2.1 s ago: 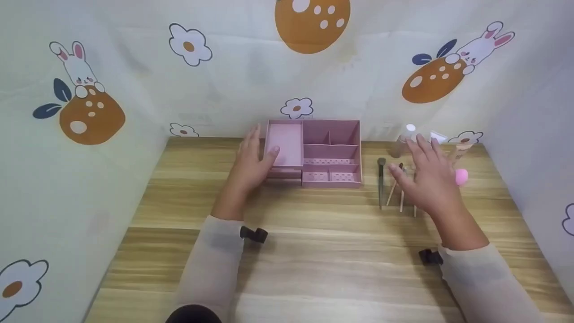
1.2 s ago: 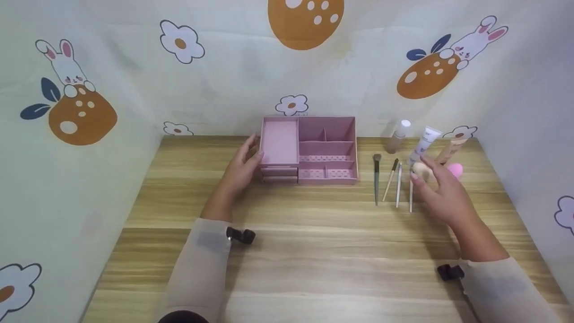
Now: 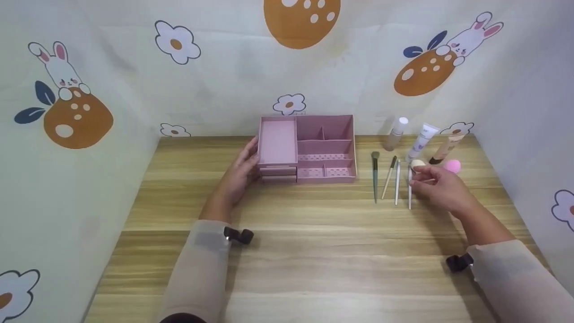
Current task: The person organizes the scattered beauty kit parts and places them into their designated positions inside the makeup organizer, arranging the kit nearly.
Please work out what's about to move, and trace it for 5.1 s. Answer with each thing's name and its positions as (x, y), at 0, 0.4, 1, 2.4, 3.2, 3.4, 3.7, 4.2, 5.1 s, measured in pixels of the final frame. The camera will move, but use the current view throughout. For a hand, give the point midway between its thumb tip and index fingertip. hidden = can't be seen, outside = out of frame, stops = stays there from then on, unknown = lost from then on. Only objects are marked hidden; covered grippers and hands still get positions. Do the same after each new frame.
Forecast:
slim white makeup brush: (410, 185) (410, 185) (409, 186) (402, 163) (375, 150) (367, 147) (348, 142) (312, 136) (272, 129)
right hand: (407, 178) (404, 185) (403, 188) (398, 164) (371, 151) (363, 148) (345, 142) (308, 136) (269, 129)

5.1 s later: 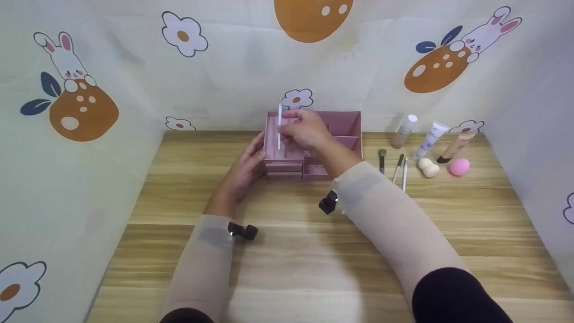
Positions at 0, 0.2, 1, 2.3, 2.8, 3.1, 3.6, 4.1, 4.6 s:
slim white makeup brush: (279, 125) (274, 128) (268, 136) stops
right hand: (276, 125) (271, 128) (263, 138) (275, 129) (301, 139) (333, 147) (374, 153) (395, 163) (401, 170)

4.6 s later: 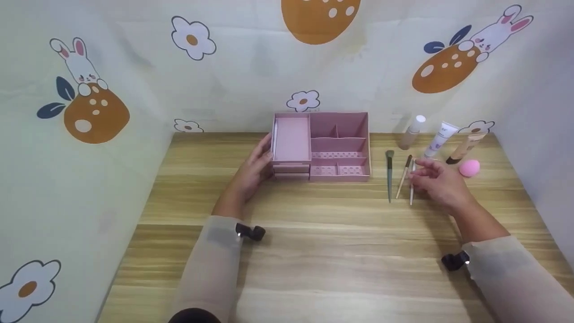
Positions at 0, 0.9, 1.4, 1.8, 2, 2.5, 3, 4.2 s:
white makeup brush with pale bristles: (413, 182) (412, 182) (414, 181) (415, 181) (416, 181) (417, 179) (409, 166) (361, 145)
right hand: (409, 171) (406, 182) (408, 183) (411, 184) (410, 185) (410, 184) (406, 170) (356, 148)

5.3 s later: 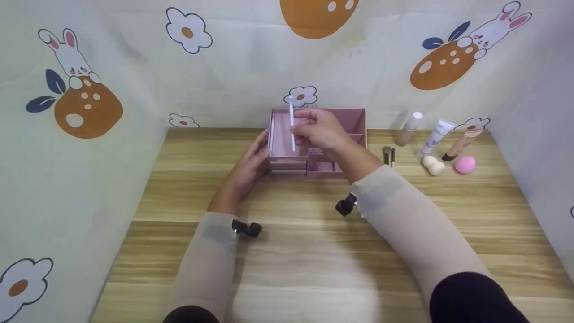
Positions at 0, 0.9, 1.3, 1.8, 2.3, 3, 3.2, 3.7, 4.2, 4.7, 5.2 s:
white makeup brush with pale bristles: (292, 125) (277, 131) stops
beige makeup brush with dark tip: (393, 160) (393, 160) (393, 160) (393, 160) (393, 160) (393, 160) (393, 160) (393, 160) (393, 160) (393, 160) (397, 172)
right hand: (288, 125) (272, 134) (272, 138) (271, 139) (272, 131) (314, 127) (332, 132) (371, 141) (386, 154) (388, 165) (390, 172)

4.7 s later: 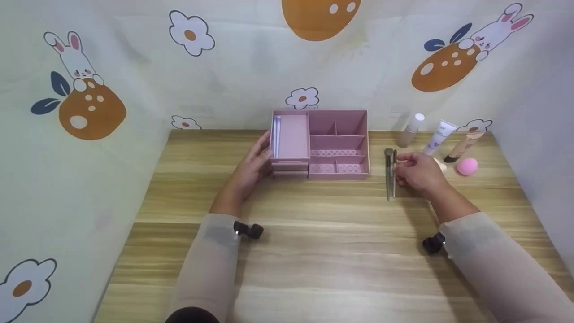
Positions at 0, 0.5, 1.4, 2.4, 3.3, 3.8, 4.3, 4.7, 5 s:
beige makeup brush with dark tip: (395, 173) (399, 173) (401, 172) (397, 155) (369, 145) (346, 140) (321, 135) (299, 127) (289, 123)
right hand: (390, 167) (392, 174) (396, 174) (393, 157) (363, 145) (341, 142) (316, 134) (295, 126) (285, 124)

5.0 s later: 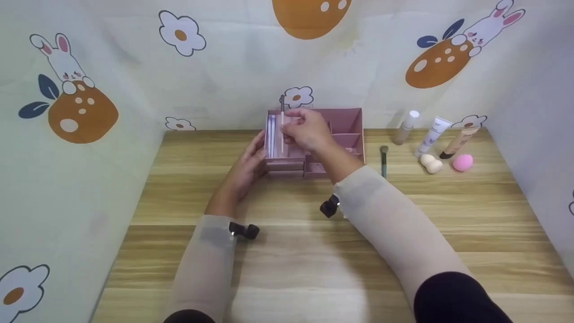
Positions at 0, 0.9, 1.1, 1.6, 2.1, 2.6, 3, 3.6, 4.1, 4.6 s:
beige makeup brush with dark tip: (283, 123) (278, 133) stops
right hand: (280, 123) (275, 134) (274, 137) (275, 137) (276, 133) (283, 127) (305, 129) (358, 143) (379, 147) (383, 157)

